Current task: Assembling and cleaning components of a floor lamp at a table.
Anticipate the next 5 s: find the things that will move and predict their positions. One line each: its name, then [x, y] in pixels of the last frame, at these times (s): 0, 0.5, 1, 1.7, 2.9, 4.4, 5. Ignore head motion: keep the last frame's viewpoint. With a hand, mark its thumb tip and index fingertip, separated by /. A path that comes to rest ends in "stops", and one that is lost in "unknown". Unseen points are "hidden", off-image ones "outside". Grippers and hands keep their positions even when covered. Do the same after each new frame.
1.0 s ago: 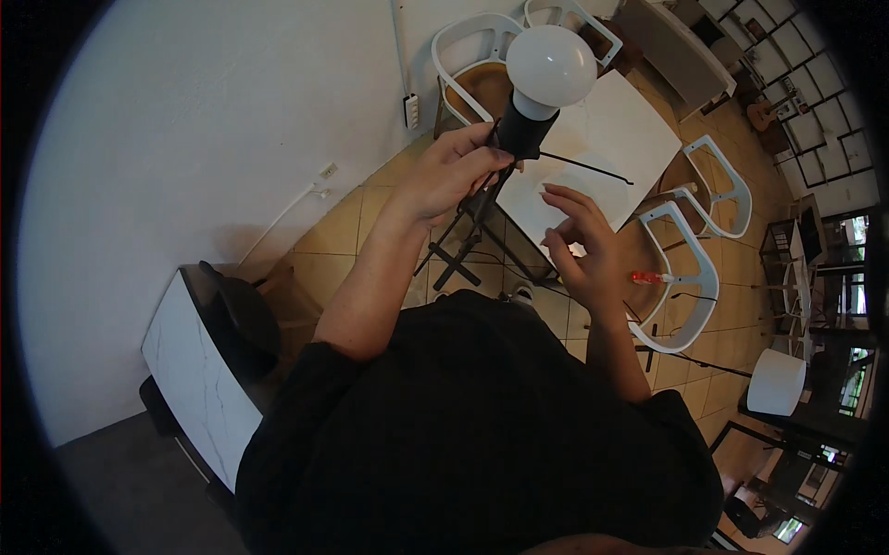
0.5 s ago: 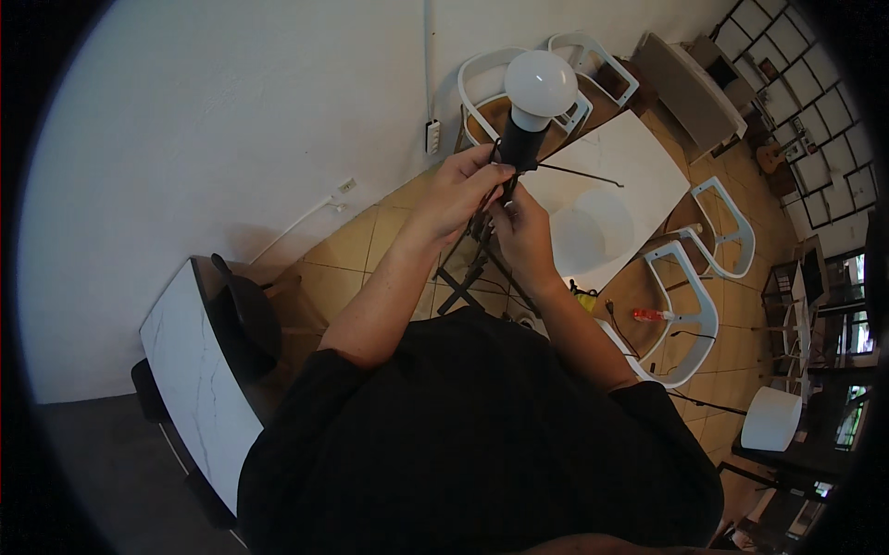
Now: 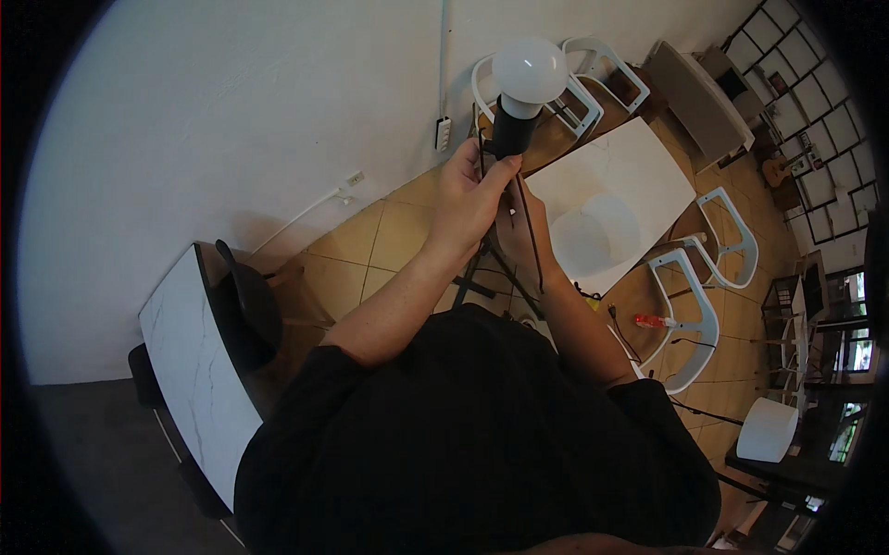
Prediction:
black three-armed lampshade bracket: [506, 155] [509, 156] [515, 147] [522, 149] [534, 162] [541, 155] [553, 158]
left hand: [515, 158]/[511, 157] [520, 154]/[514, 150] [483, 145]/[493, 126] [476, 138]/[498, 130] [483, 146]/[513, 142] [489, 149]/[516, 136] [498, 136]/[531, 138]
right hand: [494, 193]/[495, 177] [501, 193]/[500, 169] [499, 188]/[496, 173] [501, 190]/[500, 175] [507, 195]/[507, 182] [514, 195]/[513, 183] [524, 198]/[523, 184]

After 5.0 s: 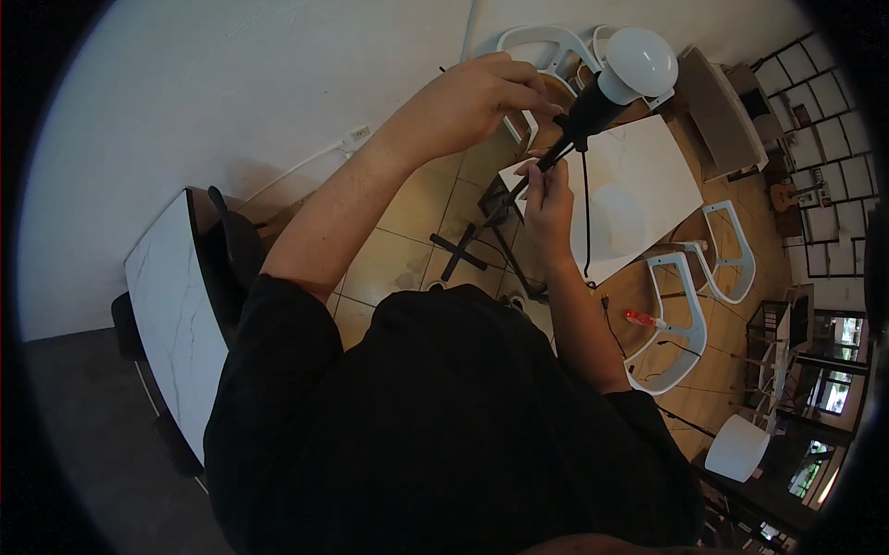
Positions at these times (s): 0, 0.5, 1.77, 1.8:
black three-armed lampshade bracket: [572, 133] [586, 136] [547, 123] [546, 123]
left hand: [516, 101]/[552, 109] [525, 117]/[566, 118] [527, 202]/[532, 162] [519, 191]/[525, 157]
right hand: [533, 169]/[534, 155] [540, 169]/[540, 157] [501, 176]/[506, 152] [501, 175]/[505, 150]

